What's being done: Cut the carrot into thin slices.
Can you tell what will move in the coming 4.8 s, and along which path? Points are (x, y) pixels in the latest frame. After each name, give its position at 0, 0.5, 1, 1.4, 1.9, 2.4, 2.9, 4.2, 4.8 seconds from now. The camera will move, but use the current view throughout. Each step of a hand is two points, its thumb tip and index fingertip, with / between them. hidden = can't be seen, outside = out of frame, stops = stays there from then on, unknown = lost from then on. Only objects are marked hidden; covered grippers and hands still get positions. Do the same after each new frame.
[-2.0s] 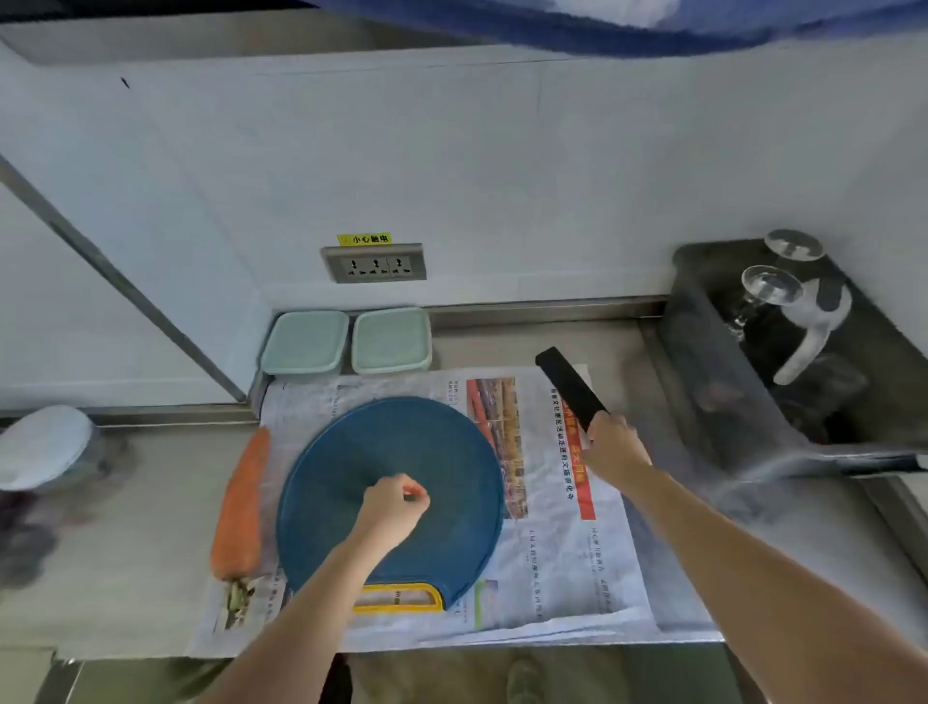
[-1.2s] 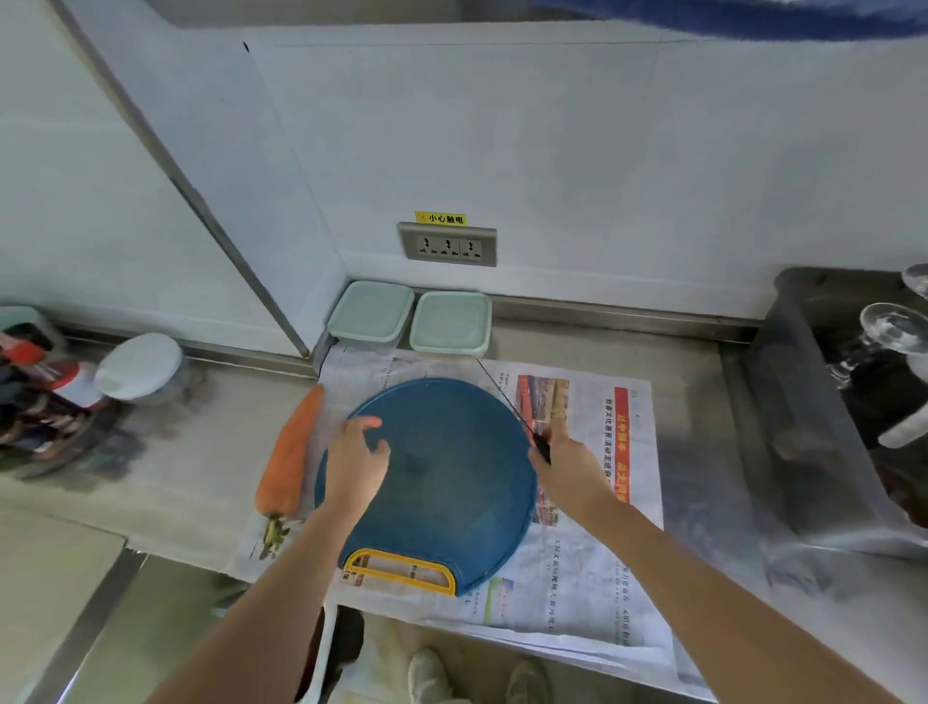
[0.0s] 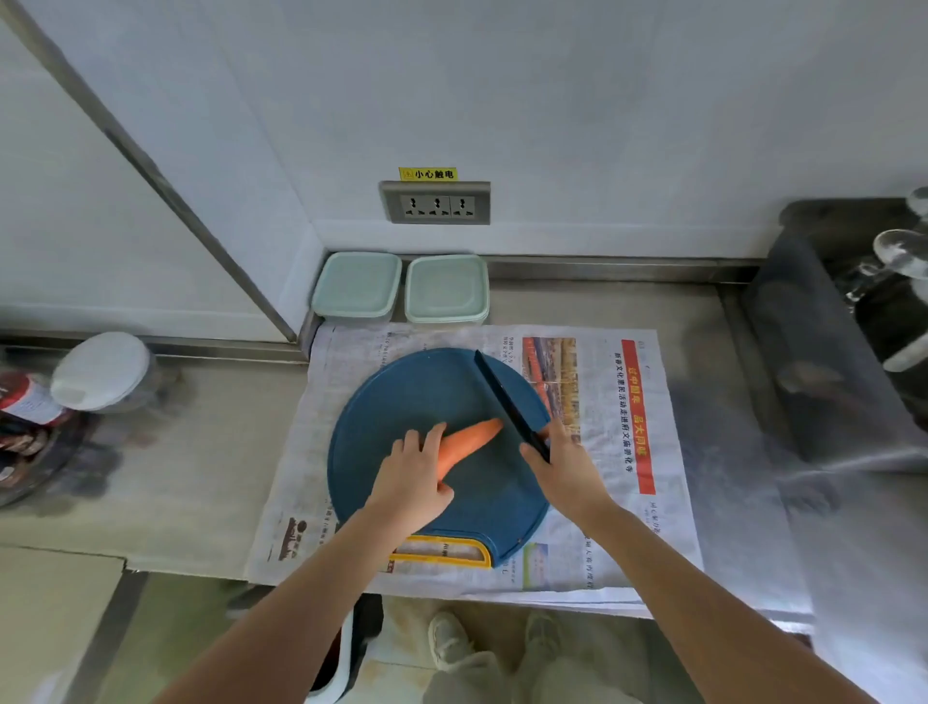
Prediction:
black kitchen knife: (526, 428) (528, 439) (521, 435) (523, 438) (521, 438) (521, 438) (518, 440) (524, 440) (516, 445)
left hand: (450, 477)/(440, 416) (475, 445)/(498, 412) (475, 446)/(494, 414) (476, 443)/(494, 412) stops
right hand: (523, 443)/(536, 443) (539, 429)/(537, 478) (532, 431)/(539, 473) (529, 425)/(541, 475) (527, 423)/(543, 472) (528, 426)/(537, 469) (523, 427)/(530, 470) (528, 425)/(545, 473) (518, 433)/(523, 479)

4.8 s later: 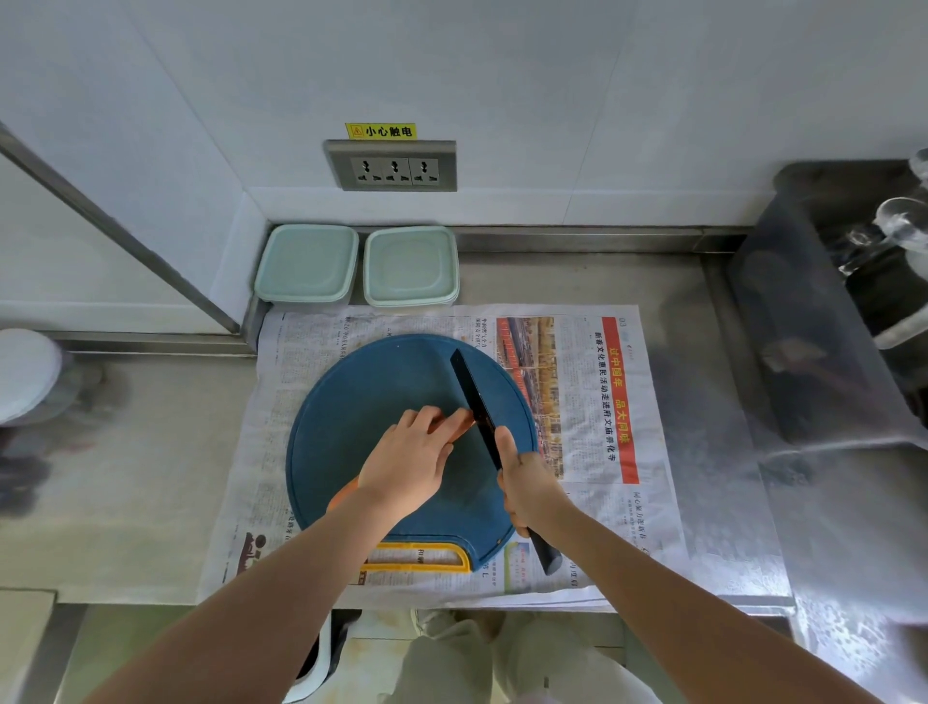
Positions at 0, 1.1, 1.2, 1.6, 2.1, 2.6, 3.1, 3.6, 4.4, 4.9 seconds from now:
right hand: (495, 430)/(501, 479) (500, 425)/(519, 481) (500, 425)/(519, 481) (500, 427)/(522, 478) (489, 431)/(491, 479) (505, 428)/(515, 485) (506, 430)/(515, 490) (491, 425)/(500, 483) (504, 428)/(514, 489) (501, 428)/(513, 488)

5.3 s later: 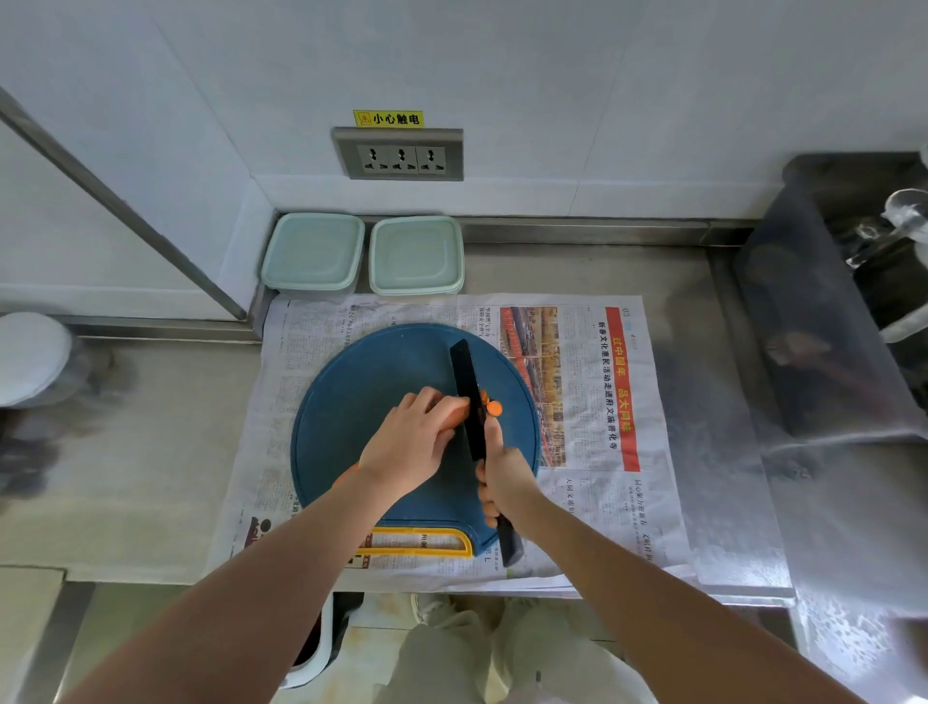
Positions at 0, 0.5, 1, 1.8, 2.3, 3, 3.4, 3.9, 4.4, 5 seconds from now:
black kitchen knife: (477, 435) (489, 433) (491, 439) (471, 439) (482, 446) (484, 449) (481, 451) (463, 446) (467, 448) (480, 458)
right hand: (487, 416)/(486, 474) (502, 413)/(498, 475) (502, 419)/(505, 480) (482, 418)/(472, 475) (494, 416)/(490, 479) (498, 421)/(492, 485) (492, 418)/(490, 482) (475, 419)/(461, 480) (481, 418)/(472, 480) (496, 431)/(490, 495)

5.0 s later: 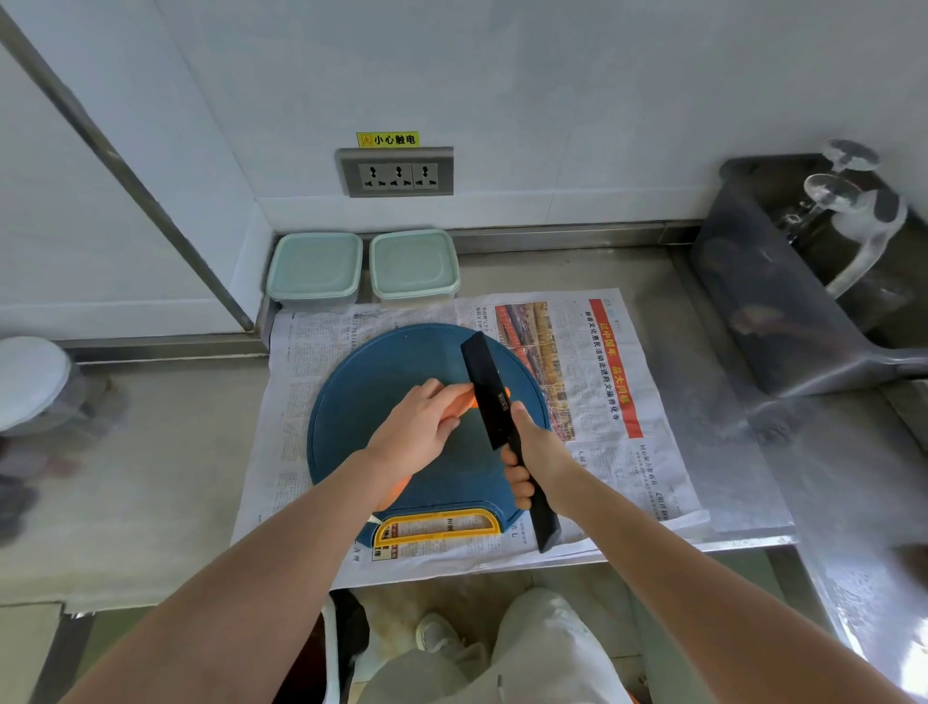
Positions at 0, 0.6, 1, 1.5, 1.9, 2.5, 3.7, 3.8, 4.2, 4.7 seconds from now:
black kitchen knife: (500, 428) (502, 433) (500, 428) (489, 424) (482, 419) (474, 411) (485, 406) (484, 406) (480, 407) (459, 405)
right hand: (512, 403)/(515, 460) (513, 411)/(515, 465) (511, 401)/(519, 455) (499, 394)/(503, 451) (489, 391)/(493, 446) (484, 381)/(484, 437) (493, 378)/(499, 432) (493, 379)/(499, 433) (486, 378)/(495, 430) (467, 384)/(459, 439)

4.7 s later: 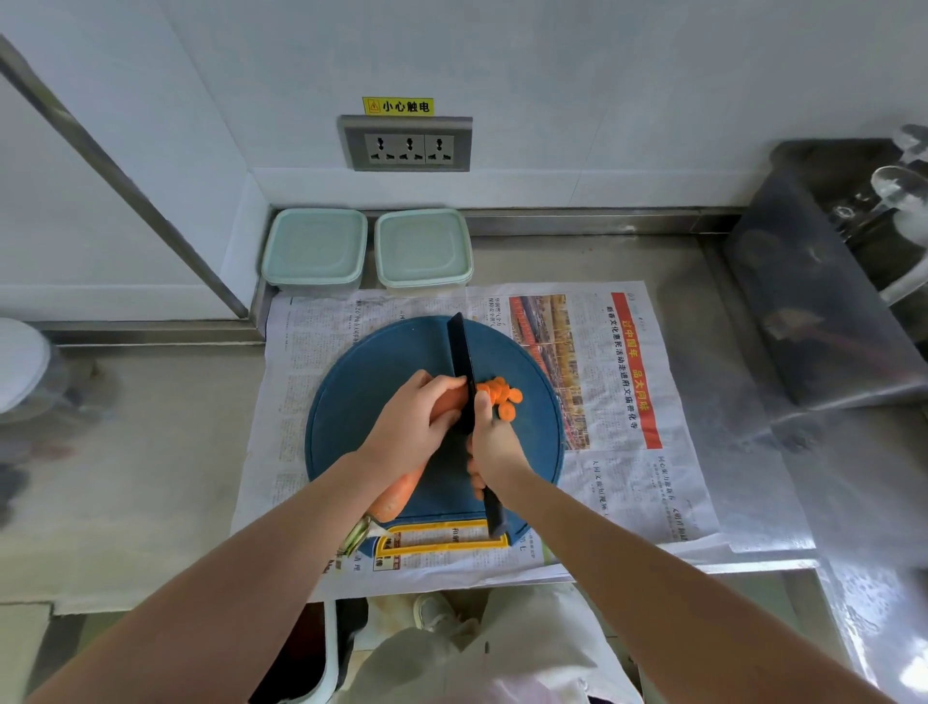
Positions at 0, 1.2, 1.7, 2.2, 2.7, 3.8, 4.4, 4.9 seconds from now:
black kitchen knife: (468, 411) (489, 412) (487, 412) (482, 409) (462, 411) (480, 413) stops
right hand: (478, 389)/(468, 448) (495, 387)/(497, 443) (492, 388)/(499, 443) (487, 385)/(495, 435) (466, 392)/(462, 442) (491, 387)/(491, 448) stops

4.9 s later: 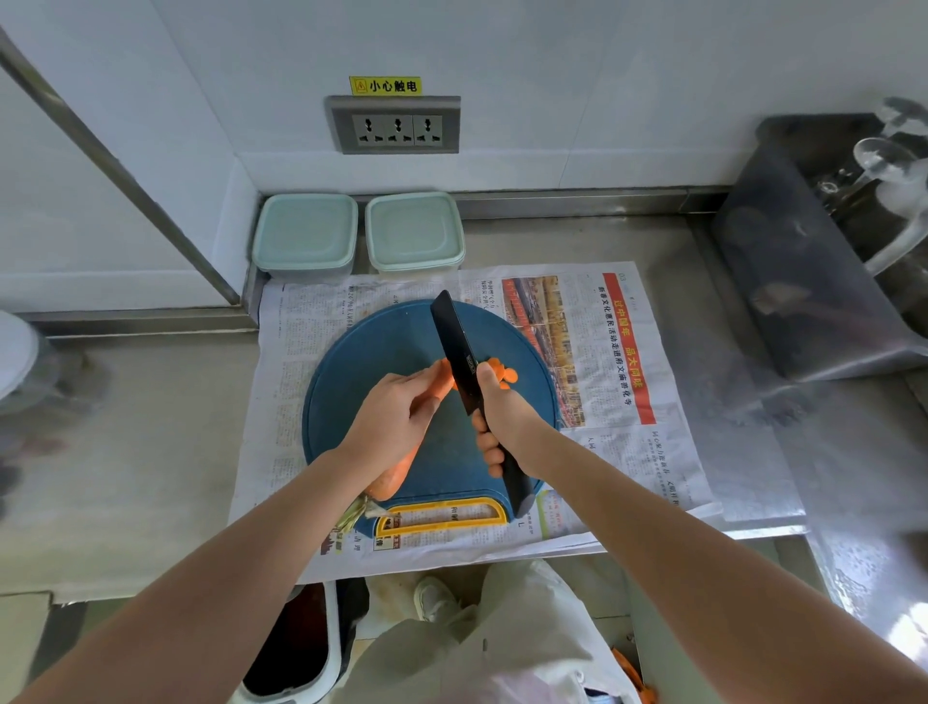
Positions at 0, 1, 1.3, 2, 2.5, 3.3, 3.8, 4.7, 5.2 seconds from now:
black kitchen knife: (473, 392) (449, 396) (453, 398) (460, 386) (463, 391) (463, 397) (446, 403) (465, 395) (459, 397)
right hand: (475, 367)/(485, 422) (452, 380)/(452, 424) (459, 382)/(458, 421) (467, 367)/(470, 419) (470, 370)/(473, 423) (464, 371)/(472, 422) (449, 385)/(447, 431) (470, 372)/(475, 426) (463, 369)/(463, 430)

